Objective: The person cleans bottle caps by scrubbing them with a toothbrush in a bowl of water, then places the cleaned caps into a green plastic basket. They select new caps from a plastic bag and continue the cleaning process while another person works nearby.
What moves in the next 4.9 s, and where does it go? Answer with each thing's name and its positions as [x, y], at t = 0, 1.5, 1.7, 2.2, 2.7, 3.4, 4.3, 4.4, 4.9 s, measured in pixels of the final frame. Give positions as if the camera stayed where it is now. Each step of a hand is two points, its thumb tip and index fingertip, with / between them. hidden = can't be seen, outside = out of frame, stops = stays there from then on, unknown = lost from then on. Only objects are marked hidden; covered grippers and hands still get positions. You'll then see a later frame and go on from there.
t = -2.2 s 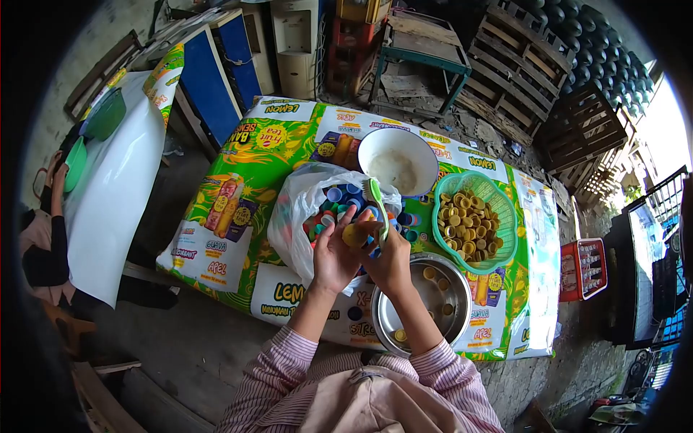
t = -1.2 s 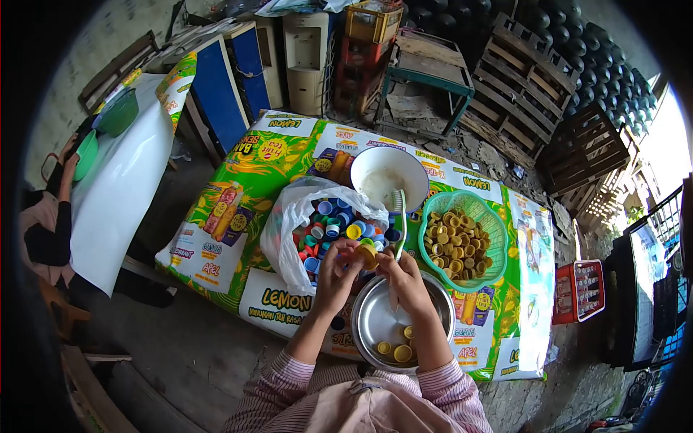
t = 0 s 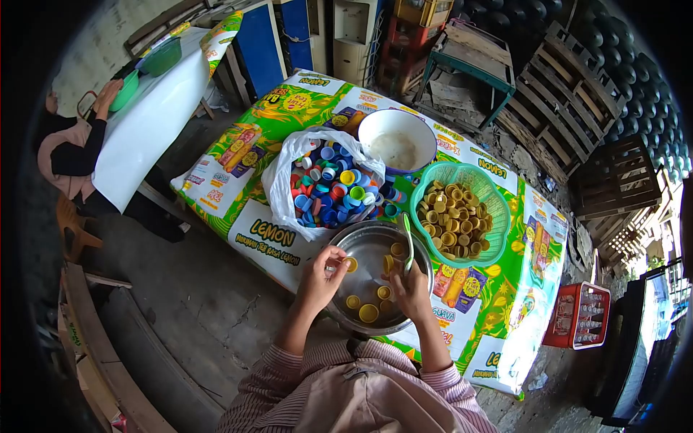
green and white toothbrush: [410, 248] [444, 288] [431, 283] [401, 283] [397, 287] [403, 289] [422, 287] stops
gold bottle cap: [350, 264] [375, 264] [376, 268] [373, 267] [370, 269] [372, 270] [366, 274] [378, 266] [385, 272]
left hand: [348, 263]/[342, 257] [372, 267]/[369, 258] [375, 270]/[370, 264] [378, 276]/[374, 260] [375, 283]/[369, 267] [375, 282]/[375, 268] [369, 277]/[374, 265] [376, 278]/[381, 264] [385, 286]/[392, 265]
right hand: [392, 271]/[394, 259] [419, 310]/[428, 305] [412, 309]/[422, 304] [403, 311]/[408, 285] [400, 317]/[403, 289] [408, 319]/[411, 291] [427, 320]/[430, 292] stops

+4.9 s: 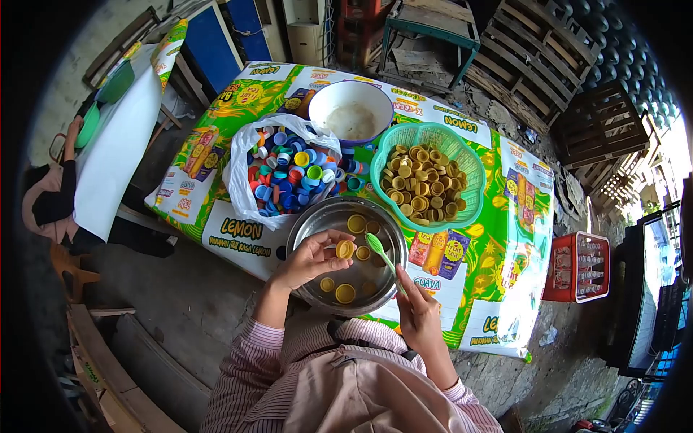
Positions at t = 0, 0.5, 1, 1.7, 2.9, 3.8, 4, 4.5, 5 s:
green and white toothbrush: [388, 261] [380, 266] [375, 257] [377, 256] [367, 261] stops
gold bottle cap: [345, 250] [351, 247] [349, 232] [350, 229] [340, 241] stops
left hand: [346, 265]/[352, 241] [343, 248]/[355, 236] [345, 240]/[352, 228] [344, 235]/[354, 227] [342, 237]/[344, 238] [344, 236]/[344, 239] [342, 236]/[345, 237] [338, 236]/[345, 231] [338, 240]/[342, 237]
right hand: [400, 297]/[400, 264] [399, 302]/[394, 268] [390, 290]/[387, 257] [392, 289]/[389, 257] [381, 292]/[377, 262] [380, 293]/[376, 263] [379, 293]/[375, 263] [379, 293]/[369, 262] [385, 297]/[369, 264]

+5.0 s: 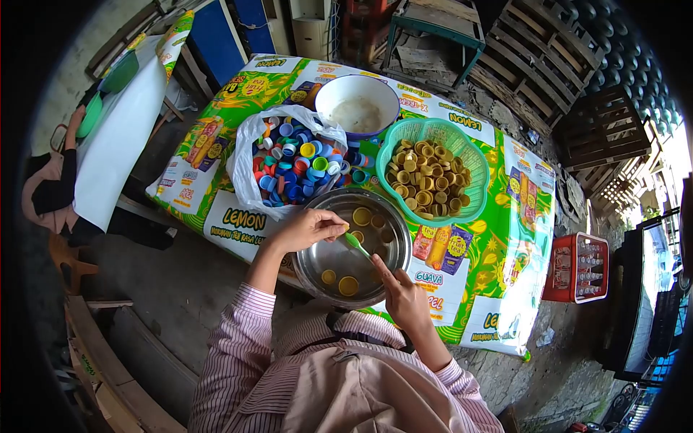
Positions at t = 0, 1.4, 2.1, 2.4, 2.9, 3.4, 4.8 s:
green and white toothbrush: [367, 254] [368, 255] [399, 254] [405, 257] [399, 254] [396, 247] [382, 254]
gold bottle cap: [340, 231] [343, 235] [339, 237] [337, 244] [340, 236] [346, 234] [354, 235]
left hand: [344, 231]/[347, 229] [344, 233]/[349, 232] [340, 247]/[343, 231] [336, 251]/[336, 239] [341, 245]/[349, 224] [347, 245]/[353, 225] [349, 234]/[355, 226]
right hand: [389, 289]/[375, 255] [388, 290]/[375, 253] [407, 284]/[407, 257] [413, 286]/[414, 260] [410, 286]/[409, 257] [411, 281]/[407, 249] [400, 287]/[394, 258]

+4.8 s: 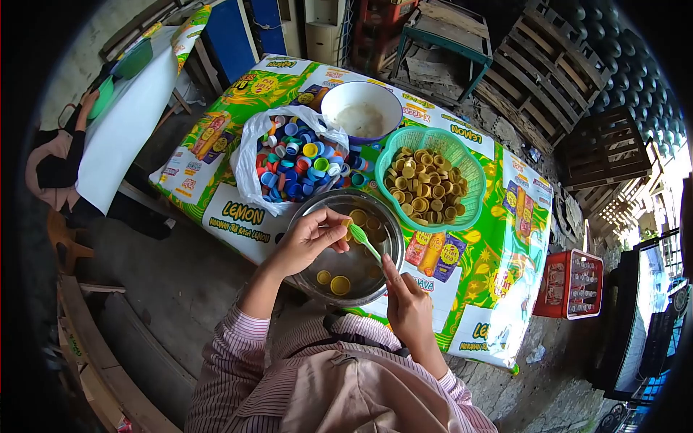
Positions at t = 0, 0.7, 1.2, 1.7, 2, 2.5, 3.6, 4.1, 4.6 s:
green and white toothbrush: [375, 252] [357, 252] [373, 250] [390, 257] [385, 263] [425, 280] [407, 279] [380, 262] [363, 253]
gold bottle cap: [348, 232] [333, 227] [330, 237] [331, 245] [336, 255] [403, 203] hidden hidden hidden
gold bottle cap: hidden hidden hidden hidden hidden [385, 269] [370, 262] [336, 238] [342, 240]
left hand: [343, 229]/[350, 223] [331, 228]/[337, 228] [314, 233]/[336, 227] [309, 239]/[338, 226] [338, 262]/[342, 249] [402, 207]/[404, 189] [367, 270]/[372, 263] [341, 247]/[341, 235] [340, 244]/[347, 231]
right hand: [390, 287]/[386, 257] [373, 284]/[368, 255] [379, 284]/[383, 254] [396, 297]/[400, 263] [397, 295]/[395, 268] [425, 312]/[435, 288] [404, 306]/[417, 282] [385, 293]/[392, 266] [375, 284]/[377, 256]

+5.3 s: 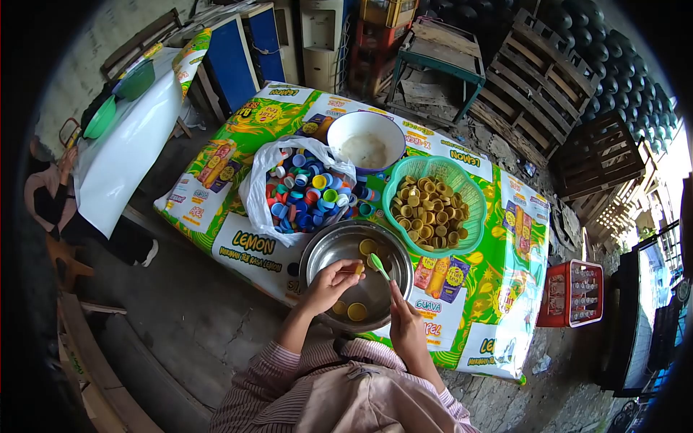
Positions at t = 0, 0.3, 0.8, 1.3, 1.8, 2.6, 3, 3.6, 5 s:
green and white toothbrush: [386, 276] [388, 279] [385, 280] [389, 274] [375, 280] [375, 278] [382, 282] [390, 291] [396, 297]
gold bottle cap: [357, 268] [360, 265] [359, 264] [358, 257] [358, 257] [351, 263] [363, 273] [372, 284] [352, 280]
left hand: [357, 276]/[361, 264] [366, 274]/[359, 254] [361, 274]/[357, 258] [351, 264]/[358, 245] [353, 266]/[358, 248] [344, 270]/[353, 256] [356, 277]/[364, 265] [360, 287]/[367, 271] [353, 290]/[356, 273]
right hand: [392, 308]/[394, 282] [393, 313]/[395, 284] [390, 314]/[391, 287] [395, 307]/[398, 280] [385, 310]/[382, 284] [385, 309]/[381, 285] [390, 313]/[389, 288] [407, 319]/[399, 297] [408, 327]/[404, 303]

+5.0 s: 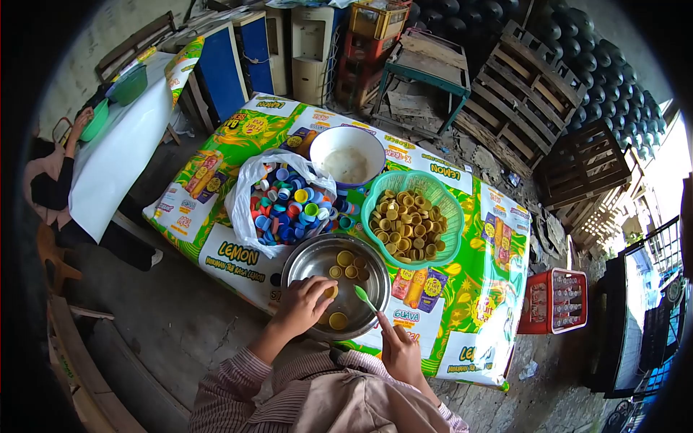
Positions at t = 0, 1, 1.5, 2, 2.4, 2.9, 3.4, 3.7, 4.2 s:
green and white toothbrush: [372, 307] [385, 309] [393, 327] [394, 333] [388, 319] [382, 321] [377, 307] [380, 288] [375, 287]
gold bottle cap: [329, 291] [351, 273] [368, 276] hidden hidden hidden hidden hidden hidden
gold bottle cap: hidden hidden hidden [359, 271] [341, 270] [338, 271] [330, 272] [325, 268] [333, 274]
left hand: [331, 300]/[334, 285] [349, 285]/[359, 262] [370, 286]/[373, 266] [400, 245]/[400, 205] [340, 278]/[342, 267] [338, 279]/[336, 268] [334, 282]/[333, 267] [327, 281]/[328, 261] [325, 280]/[337, 264]
right hand: [384, 336]/[380, 313] [388, 331]/[392, 311] [394, 350]/[399, 331] [396, 355]/[402, 337] [393, 343]/[395, 325] [386, 345]/[388, 325] [383, 333]/[385, 311] [387, 317]/[386, 293] [382, 323]/[385, 295]

